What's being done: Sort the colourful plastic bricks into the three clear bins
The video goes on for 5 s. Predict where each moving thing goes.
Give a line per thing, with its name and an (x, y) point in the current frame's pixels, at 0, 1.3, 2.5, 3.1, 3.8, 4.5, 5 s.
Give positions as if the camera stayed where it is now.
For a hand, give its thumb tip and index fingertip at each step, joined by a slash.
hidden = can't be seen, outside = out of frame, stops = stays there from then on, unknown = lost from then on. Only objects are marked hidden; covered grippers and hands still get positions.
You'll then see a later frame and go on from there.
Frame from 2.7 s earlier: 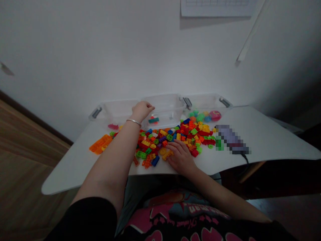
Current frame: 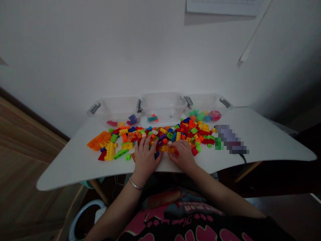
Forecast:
small yellow brick: (172, 150) (169, 117) stops
long yellow brick: (178, 137) (178, 137) (178, 138) (180, 135) (186, 120) (166, 105) (164, 116)
right hand: (170, 151)/(168, 147) (173, 104)/(174, 107) (176, 142)/(177, 133) (183, 140)/(182, 134) (191, 123)/(193, 121) (170, 103)/(171, 102) (168, 104)/(170, 107)

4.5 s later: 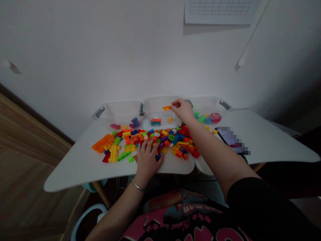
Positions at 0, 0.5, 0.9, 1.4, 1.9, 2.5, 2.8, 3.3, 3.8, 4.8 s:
long yellow brick: (167, 108) (164, 119) stops
orange brick: hidden hidden hidden hidden hidden (170, 143) (170, 137) (173, 99) (166, 121) (166, 121)
right hand: (171, 106)/(172, 105) (169, 107)/(171, 110) (171, 112)/(169, 108) (167, 144)/(164, 140) (168, 146)/(167, 144) (170, 145)/(168, 143) (173, 138)/(171, 134) (176, 100)/(177, 95) (170, 107)/(169, 109) (174, 143)/(175, 136)

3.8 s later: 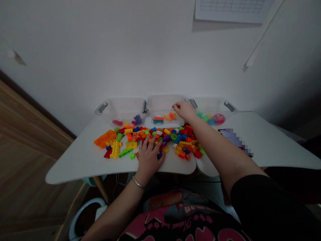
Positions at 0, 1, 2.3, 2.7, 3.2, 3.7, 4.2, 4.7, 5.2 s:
lime green square brick: (174, 137) (174, 137) (175, 137) (180, 129) (177, 93) (167, 107) (169, 120) stops
right hand: (174, 106)/(173, 108) (177, 142)/(178, 135) (176, 140)/(177, 135) (180, 132)/(182, 128) (177, 95)/(179, 93) (168, 105)/(170, 107) (173, 107)/(171, 104) (174, 134)/(175, 129) (176, 134)/(174, 128)

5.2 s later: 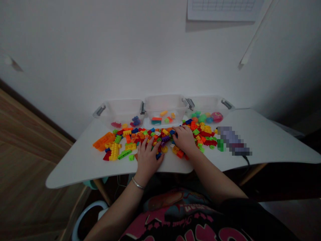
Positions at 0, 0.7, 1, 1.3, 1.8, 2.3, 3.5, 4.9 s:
small white brick: hidden (176, 132) (179, 121) (183, 102) (176, 105) hidden (178, 120) (178, 120)
small blue brick: (172, 133) (172, 133) (172, 133) (172, 133) (172, 133) (172, 133) (173, 132) (176, 118)
right hand: (174, 134)/(173, 128) (175, 133)/(175, 130) (177, 123)/(177, 118) (182, 104)/(182, 100) (176, 104)/(176, 104) (176, 105)/(175, 104) (173, 134)/(173, 132) (178, 105)/(178, 104)

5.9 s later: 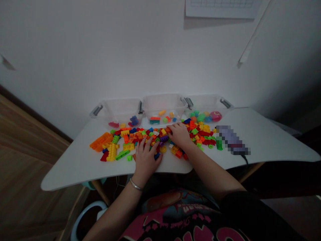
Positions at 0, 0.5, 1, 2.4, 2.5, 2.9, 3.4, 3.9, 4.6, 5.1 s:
rounded orange piece: (169, 130) (170, 129) (176, 120) (193, 114) stops
left hand: (160, 153)/(159, 142) (160, 153)/(159, 142) (160, 153)/(159, 142) (160, 153)/(159, 142) (160, 153)/(158, 142) (160, 153)/(159, 143) (160, 153)/(159, 142) (161, 153)/(158, 141) (175, 142)/(174, 138) (166, 122)/(167, 118)
right hand: (169, 132)/(167, 127) (168, 130)/(169, 127) (174, 123)/(175, 114) (200, 108)/(201, 103) (201, 109)/(203, 103) (183, 135)/(182, 128) (180, 135)/(178, 130) (178, 138)/(175, 132) (177, 143)/(175, 137) (179, 143)/(176, 138)

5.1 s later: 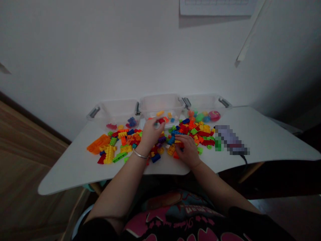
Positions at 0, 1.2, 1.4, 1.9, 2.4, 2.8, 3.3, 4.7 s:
small green brick: hidden (174, 128) (174, 128) (174, 128) (173, 125) (173, 123) (172, 121) hidden
left hand: (163, 123)/(164, 119) (155, 107)/(153, 112) (158, 112)/(157, 110) (154, 114)/(156, 110) (176, 131)/(180, 126) (173, 130)/(176, 128) (172, 128)/(175, 125) (163, 112)/(161, 111)
right hand: (177, 144)/(174, 139) (177, 144)/(172, 141) (178, 145)/(172, 141) (177, 145)/(172, 142) (177, 145)/(171, 142) (177, 145)/(171, 143) (176, 145)/(171, 143) (176, 145)/(171, 145)

